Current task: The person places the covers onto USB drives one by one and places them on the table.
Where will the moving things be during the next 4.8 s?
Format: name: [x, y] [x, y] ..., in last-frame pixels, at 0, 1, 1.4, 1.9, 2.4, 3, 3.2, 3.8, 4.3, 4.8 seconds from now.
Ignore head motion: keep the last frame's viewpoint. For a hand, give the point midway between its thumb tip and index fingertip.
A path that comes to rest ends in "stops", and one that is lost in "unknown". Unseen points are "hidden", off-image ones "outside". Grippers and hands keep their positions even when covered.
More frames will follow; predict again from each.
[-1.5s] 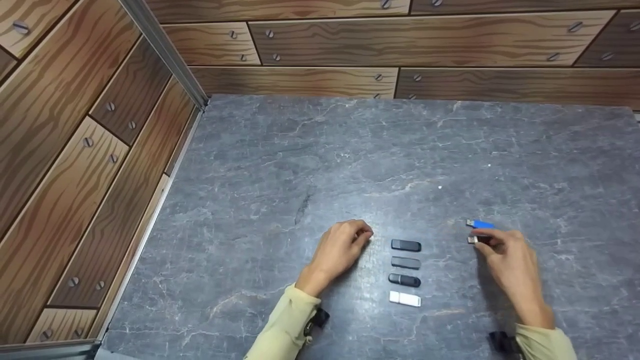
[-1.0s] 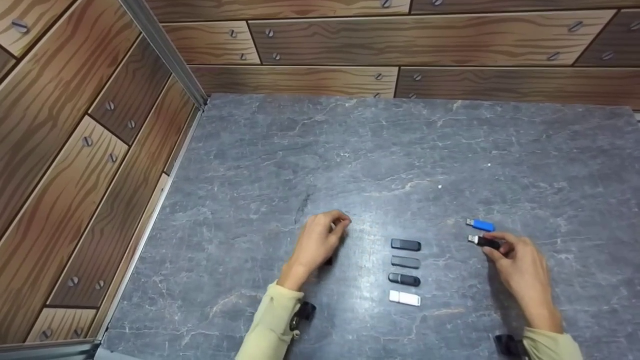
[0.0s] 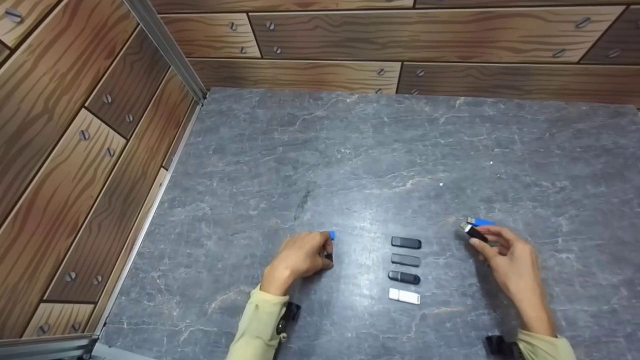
black USB drive: [475, 233] [438, 248] [424, 253] [419, 255] [417, 257] [416, 254] [416, 247] [411, 230] stops
black USB cap: [329, 257] [374, 245] [391, 245] [397, 250] [402, 254] [401, 251] [401, 244] [397, 228] stops
left hand: [341, 262] [382, 252] [400, 252] [408, 254] [410, 259] [410, 256] [410, 249] [405, 233] [404, 227] [401, 229]
right hand: [479, 237] [442, 252] [430, 255] [425, 259] [422, 260] [421, 257] [421, 251] [425, 234] [424, 227] [423, 229]

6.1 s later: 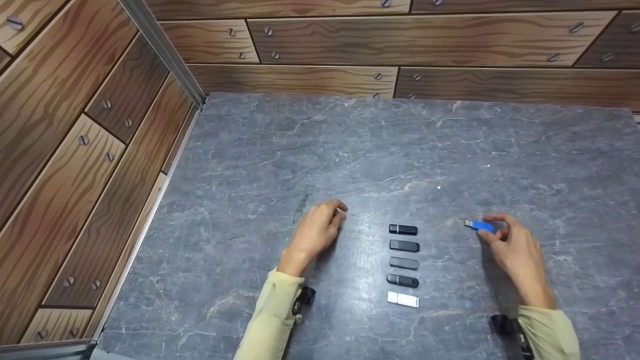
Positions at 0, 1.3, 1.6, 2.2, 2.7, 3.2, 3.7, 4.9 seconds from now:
blue USB drive: [481, 226] [462, 225] [455, 230] [436, 242] [424, 247] [421, 251] [420, 252] [409, 215]
blue USB cap: hidden [335, 233] [349, 228] [390, 237] [405, 242] [406, 247] [408, 248] [396, 214]
left hand: [354, 216] [346, 238] [359, 235] [397, 240] [412, 245] [414, 250] [415, 251] [405, 218]
right hand: [486, 227] [470, 231] [462, 237] [446, 248] [435, 253] [430, 256] [429, 257] [423, 219]

